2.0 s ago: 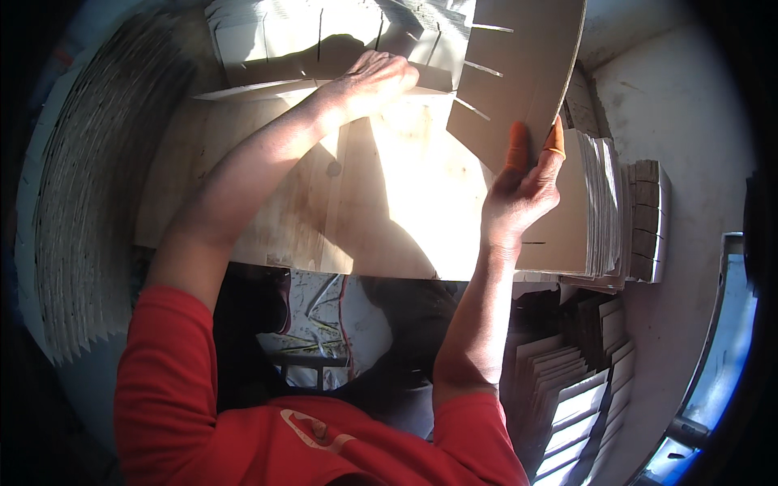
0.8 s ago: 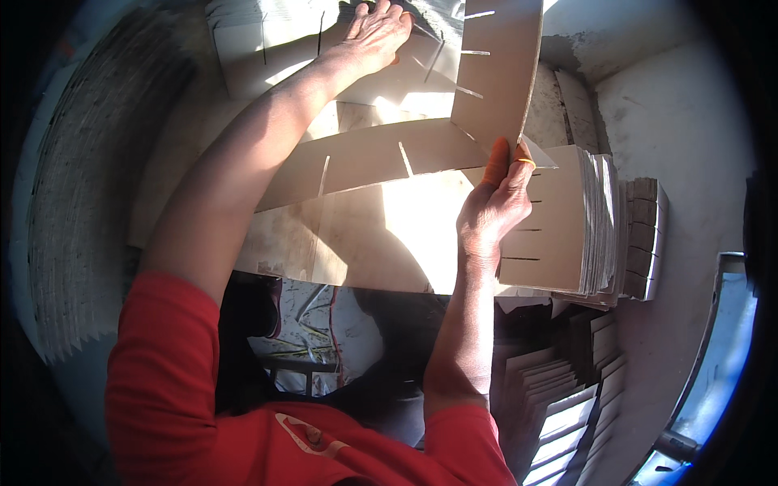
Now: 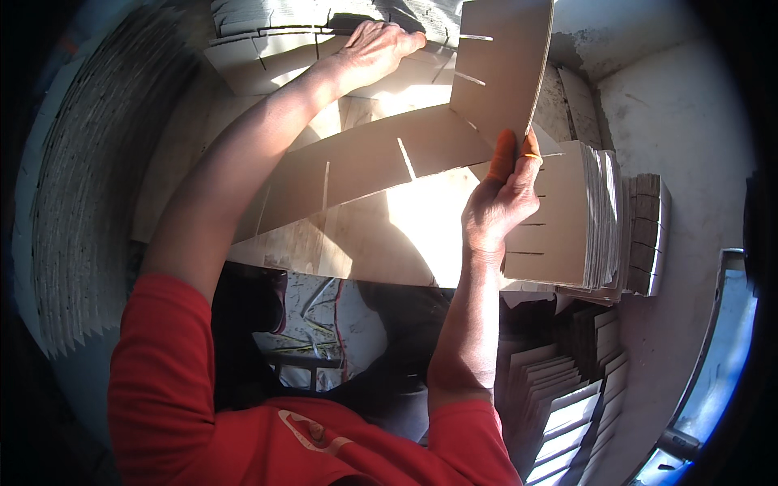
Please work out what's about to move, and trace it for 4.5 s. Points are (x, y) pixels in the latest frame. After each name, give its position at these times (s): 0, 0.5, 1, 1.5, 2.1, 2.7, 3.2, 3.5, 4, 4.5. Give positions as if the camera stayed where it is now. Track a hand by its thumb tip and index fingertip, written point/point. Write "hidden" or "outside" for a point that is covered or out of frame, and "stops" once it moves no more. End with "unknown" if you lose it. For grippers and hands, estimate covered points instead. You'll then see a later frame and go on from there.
short slotted cardboard divider: (498, 55) (488, 62) (480, 64) (486, 66) (484, 83) (485, 84) (477, 86) (474, 86) (483, 83) (479, 81)
long slotted cardboard strip: (362, 158) (361, 160) (359, 157) (359, 172) (357, 178) (359, 178) (356, 177) (359, 170) (358, 186) (356, 188)
long slotted cardboard strip: (322, 49) (318, 67) (343, 109) (364, 128) (368, 138) (369, 138) (364, 140) (362, 138) (363, 152) (360, 151)
long slotted cardboard strip: hidden hidden hidden (312, 56) (321, 64) (320, 73) (316, 74) (342, 96) (370, 116) (365, 115)
left hand: (400, 50)/(404, 46) (412, 70)/(408, 67) (450, 95)/(438, 62) (393, 49)/(397, 47) (416, 58)/(421, 59) (414, 64)/(423, 63) (417, 66)/(424, 66) (427, 87)/(422, 76) (396, 45)/(401, 19) (393, 30)/(402, 26)
right hand: (525, 157)/(523, 123) (503, 142)/(508, 117) (491, 141)/(484, 135) (488, 144)/(497, 132) (491, 157)/(490, 147) (489, 160)/(491, 147) (484, 164)/(488, 151) (484, 155)/(477, 155) (480, 166)/(496, 156) (477, 166)/(496, 150)

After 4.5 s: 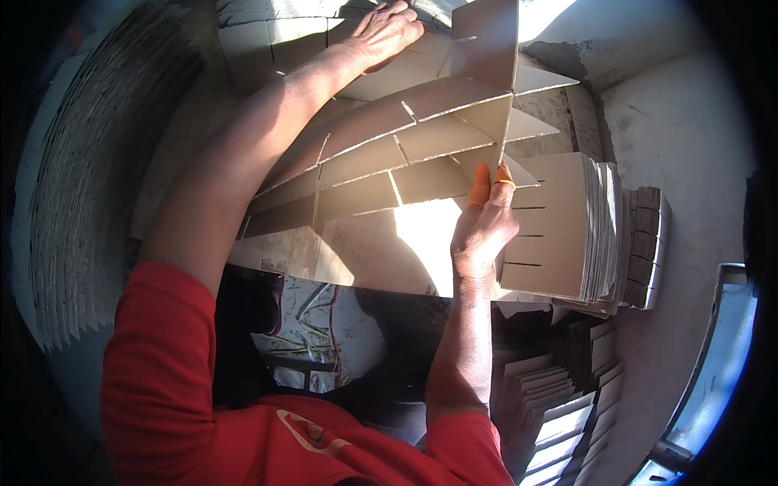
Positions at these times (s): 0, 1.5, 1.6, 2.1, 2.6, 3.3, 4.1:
short slotted cardboard divider: (484, 91) (473, 115) (474, 116) (474, 159) (473, 194) (486, 205) (489, 235)
long slotted cardboard strip: (356, 194) (353, 211) (351, 213) (349, 224) (328, 221) (353, 207) (347, 230)
long slotted cardboard strip: (361, 158) (356, 175) (355, 177) (346, 188) (329, 181) (357, 167) (353, 188)
long slotted cardboard strip: (367, 122) (361, 144) (359, 146) (344, 151) (336, 146) (358, 130) (351, 148)
long slotted cardboard strip: (319, 43) (314, 62) (313, 62) (343, 111) (341, 102) (357, 99) (347, 115)
short slotted cardboard divider: (546, 226) (546, 226) (546, 226) (546, 226) (546, 226) (546, 225) (647, 183)
left hand: (399, 35)/(408, 31) (426, 45)/(403, 53) (425, 45)/(402, 56) (419, 88)/(419, 79) (305, 128)/(301, 100) (269, 109)/(271, 104) (320, 207)/(327, 176)
right hand: (479, 176)/(498, 161) (483, 192)/(503, 167) (483, 194)/(502, 167) (490, 215)/(495, 184) (492, 237)/(509, 215) (561, 248)/(580, 238) (645, 261)/(666, 257)

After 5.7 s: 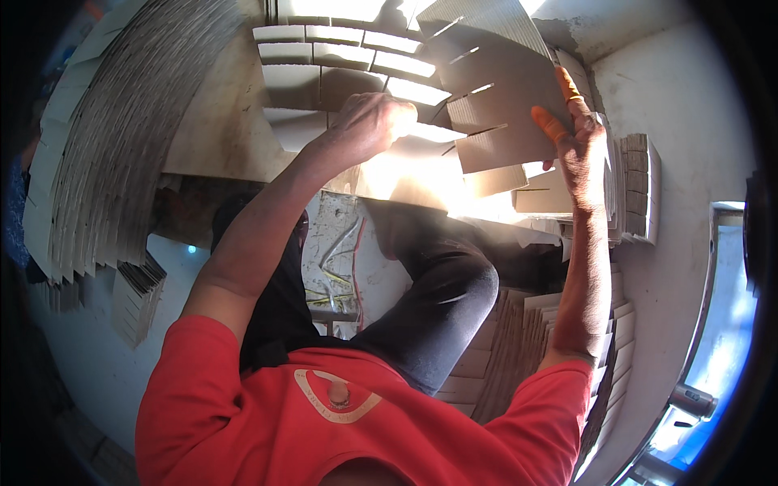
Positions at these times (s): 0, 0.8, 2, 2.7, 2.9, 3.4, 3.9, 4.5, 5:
short slotted cardboard divider: (492, 181) (494, 182) (502, 131) (490, 179) (490, 179) (492, 180) (492, 179) (495, 180) (481, 185)
long slotted cardboard strip: (383, 143) (386, 144) (404, 136) (378, 134) (378, 137) (377, 137) (372, 137) (374, 133) (372, 128)
long slotted cardboard strip: (359, 85) (361, 83) (413, 99) (365, 85) (363, 81) (362, 78) stops
long slotted cardboard strip: (353, 56) (354, 55) (409, 67) (353, 55) (347, 53) (347, 53) (344, 53) stops
long slotted cardboard strip: (346, 35) (347, 35) (404, 43) (344, 30) (338, 29) (336, 29) stops
short slotted cardboard divider: (496, 79) (487, 83) (456, 110) (452, 172) (452, 167) stops
short slotted cardboard divider: (543, 192) (543, 192) (551, 159) (480, 74) (460, 65) (454, 62) (433, 66) (433, 66) (403, 78)
left hand: (404, 126)/(401, 122) (408, 124)/(404, 119) (370, 112)/(377, 91) (364, 119)/(357, 113) (365, 120)/(357, 114) (366, 120)/(355, 114) (365, 119)/(357, 113) (369, 118)/(361, 112) (370, 116)/(365, 109)
right hand: (541, 110)/(560, 69) (532, 110)/(545, 66) (571, 186)/(590, 179) (534, 94)/(556, 47) (511, 79)/(526, 35) (502, 71)/(515, 27) (484, 73)/(485, 40) (480, 69)/(484, 24) (427, 94)/(421, 50)

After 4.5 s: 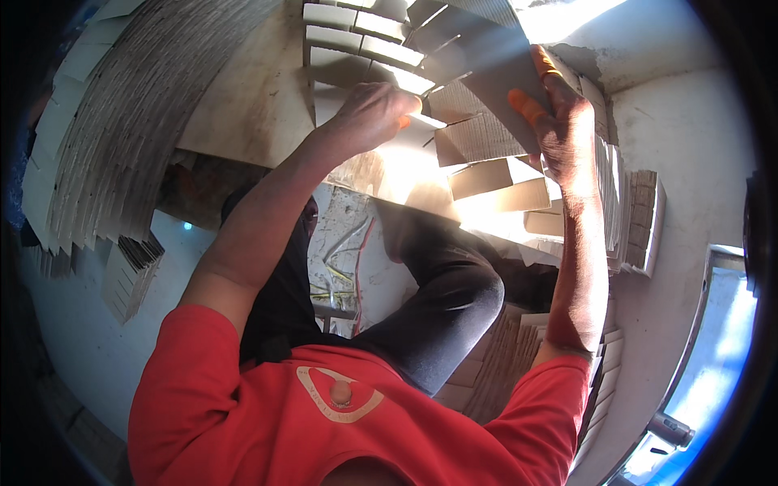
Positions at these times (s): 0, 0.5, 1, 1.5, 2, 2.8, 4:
short slotted cardboard divider: (511, 198) (497, 202) (519, 133) (526, 152) (507, 168) (500, 202) (511, 128)
long slotted cardboard strip: (404, 139) (402, 133) (404, 128) (417, 137) (401, 128) (375, 120) (370, 119)
long slotted cardboard strip: (399, 78) (398, 78) (410, 90) (423, 95) (402, 86) (359, 67) (407, 80)
long slotted cardboard strip: (389, 52) (385, 47) (403, 59) (420, 67) (395, 54) (340, 41) (403, 53)
long slotted cardboard strip: (382, 27) (376, 24) (395, 33) (420, 42) (387, 28) (328, 15) (388, 28)
short slotted cardboard divider: (480, 179) (479, 179) (482, 122) (486, 130) (477, 137) (475, 176) (472, 111)
short slotted cardboard divider: (480, 85) (445, 90) (427, 102) (433, 110) (428, 109) (430, 156) (434, 86)
short slotted cardboard divider: (545, 222) (545, 222) (545, 222) (568, 181) (575, 87) (359, 36) (352, 119)
left hand: (401, 122)/(394, 115) (401, 121)/(397, 114) (391, 117)/(404, 92) (373, 111)/(378, 86) (353, 107)/(360, 84) (351, 106)/(355, 94) (359, 97)/(365, 88)
right hand: (522, 95)/(531, 52) (465, 109)/(465, 64) (555, 146)/(561, 130) (581, 209)/(598, 208) (601, 119)/(634, 91) (486, 56)/(490, 15) (385, 106)/(383, 76)

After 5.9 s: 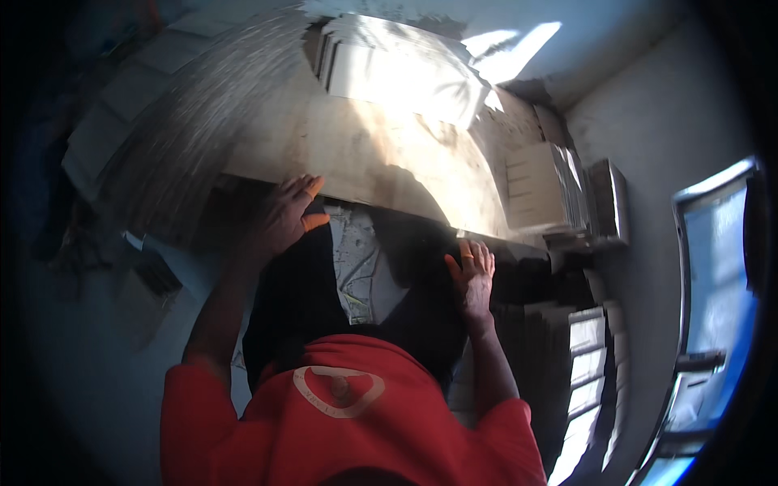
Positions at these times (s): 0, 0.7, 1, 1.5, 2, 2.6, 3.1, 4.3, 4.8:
large stack of flattened cardboard partitions: (194, 122) (194, 122) (194, 122) (194, 122) (178, 155) (174, 138) (160, 188) (260, 144) (482, 200)
left hand: (323, 216)/(319, 181) (328, 221)/(332, 198) (310, 237)/(312, 209) (142, 267)/(139, 267) (160, 232)/(158, 224) (164, 235)/(154, 232) (144, 333)/(143, 323) (133, 261)/(145, 246) (303, 162)/(318, 157)
right hand: (449, 260)/(465, 242) (406, 288)/(427, 267) (346, 262)/(363, 239) (295, 193)/(292, 187) (286, 204)/(289, 193) (278, 170)/(278, 173) (254, 173)/(233, 184) (378, 162)/(342, 142) (548, 331)/(542, 298)

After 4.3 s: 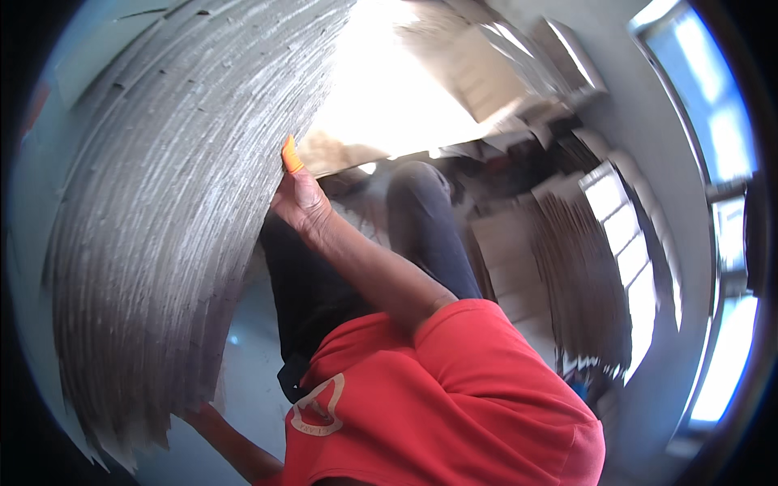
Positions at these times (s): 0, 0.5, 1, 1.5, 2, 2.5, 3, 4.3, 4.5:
large stack of flattened cardboard partitions: (182, 194) (402, 107) (565, 264) (568, 299) (566, 298) (568, 311) (564, 314) (560, 306) (559, 303)
left hand: (162, 350)/(165, 331) (235, 180)/(251, 166) (465, 172)/(469, 168) (505, 211)/(503, 208) (588, 297)/(626, 285) (570, 297)/(594, 295) (566, 288)/(584, 292) (559, 292)/(582, 281) (555, 285)/(577, 273)
right hand: (295, 138)/(260, 140) (559, 211)/(537, 178) (575, 387)/(575, 359) (528, 389)/(535, 369) (530, 369)/(529, 352) (502, 340)/(520, 355) (534, 400)/(528, 398) (579, 420)/(574, 410) (575, 420)/(569, 408)

